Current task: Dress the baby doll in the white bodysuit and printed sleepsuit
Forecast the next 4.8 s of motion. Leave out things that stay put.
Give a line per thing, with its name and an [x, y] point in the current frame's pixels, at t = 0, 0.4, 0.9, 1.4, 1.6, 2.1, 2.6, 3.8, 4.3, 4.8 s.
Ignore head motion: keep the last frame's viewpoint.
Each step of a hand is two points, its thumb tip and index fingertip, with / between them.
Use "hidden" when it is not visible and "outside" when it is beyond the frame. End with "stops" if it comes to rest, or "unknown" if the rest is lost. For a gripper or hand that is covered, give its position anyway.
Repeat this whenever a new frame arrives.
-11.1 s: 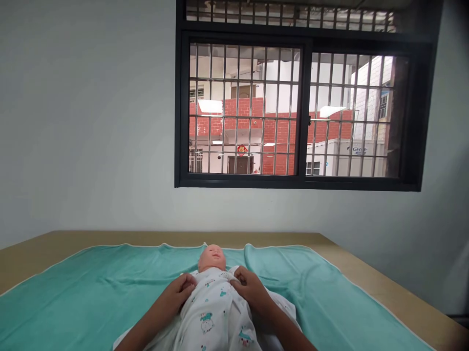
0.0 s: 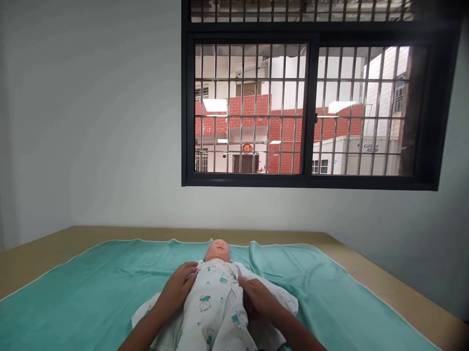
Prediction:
white printed sleepsuit: [215, 300] [213, 295] [215, 296] [214, 291] [217, 289] [217, 290] [218, 300] hidden [223, 305] [228, 307]
left hand: [197, 272]/[202, 273] [197, 264]/[198, 272] [194, 263]/[198, 267] [205, 271]/[205, 275] [204, 265]/[200, 274] [203, 273]/[203, 279] [203, 287]/[206, 277] unknown
right hand: [239, 276]/[243, 299] [239, 285]/[239, 290] [246, 278]/[247, 281] [235, 274]/[241, 277] [231, 262]/[231, 269] [235, 269]/[240, 277] [239, 290]/[240, 282] unknown

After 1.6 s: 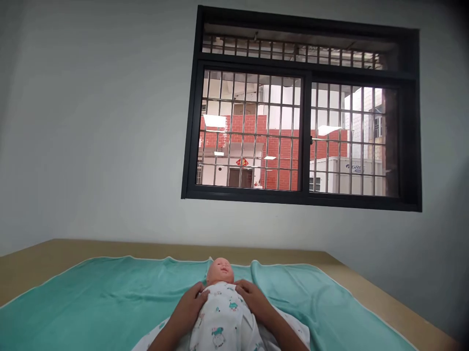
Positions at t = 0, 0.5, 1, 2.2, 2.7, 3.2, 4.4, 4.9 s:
white printed sleepsuit: [223, 317] [223, 318] [223, 331] hidden [231, 337] [237, 340] stops
left hand: [209, 288]/[204, 299] [209, 298]/[207, 305] [208, 315]/[210, 302] unknown
right hand: [237, 285]/[238, 293] [241, 293]/[247, 302] [246, 318]/[246, 309] unknown

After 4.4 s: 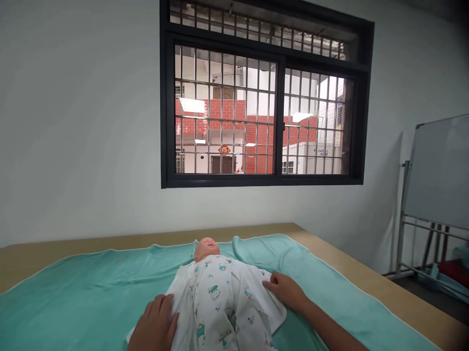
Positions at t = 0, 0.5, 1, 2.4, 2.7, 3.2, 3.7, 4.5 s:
white printed sleepsuit: [222, 295] [220, 295] [218, 294] [237, 285] [220, 287] [219, 281] [211, 273] [219, 287]
right hand: [267, 283]/[273, 289] [275, 299]/[278, 298] [257, 259]/[261, 263] unknown

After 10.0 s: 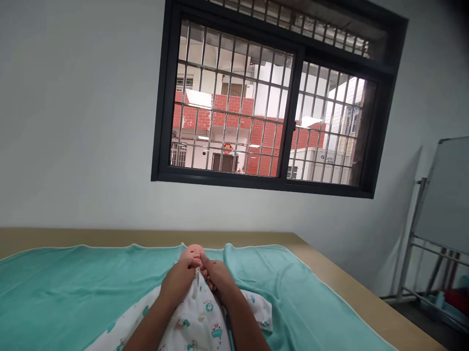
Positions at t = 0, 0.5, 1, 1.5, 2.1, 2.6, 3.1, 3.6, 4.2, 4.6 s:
white printed sleepsuit: [199, 313] [200, 306] [195, 311] [195, 312] [194, 316] [193, 316] [195, 317] stops
right hand: [201, 254]/[201, 271] [195, 267]/[202, 277] [199, 277]/[200, 281] [199, 272]/[194, 276] [195, 275]/[201, 278] [200, 278]/[203, 279] [200, 267]/[203, 270] [200, 265]/[204, 271] [196, 273]/[198, 272] [199, 271]/[197, 270]

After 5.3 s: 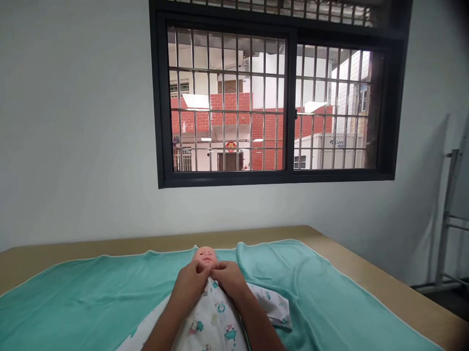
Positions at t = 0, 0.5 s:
white printed sleepsuit: [212, 316] [212, 302]

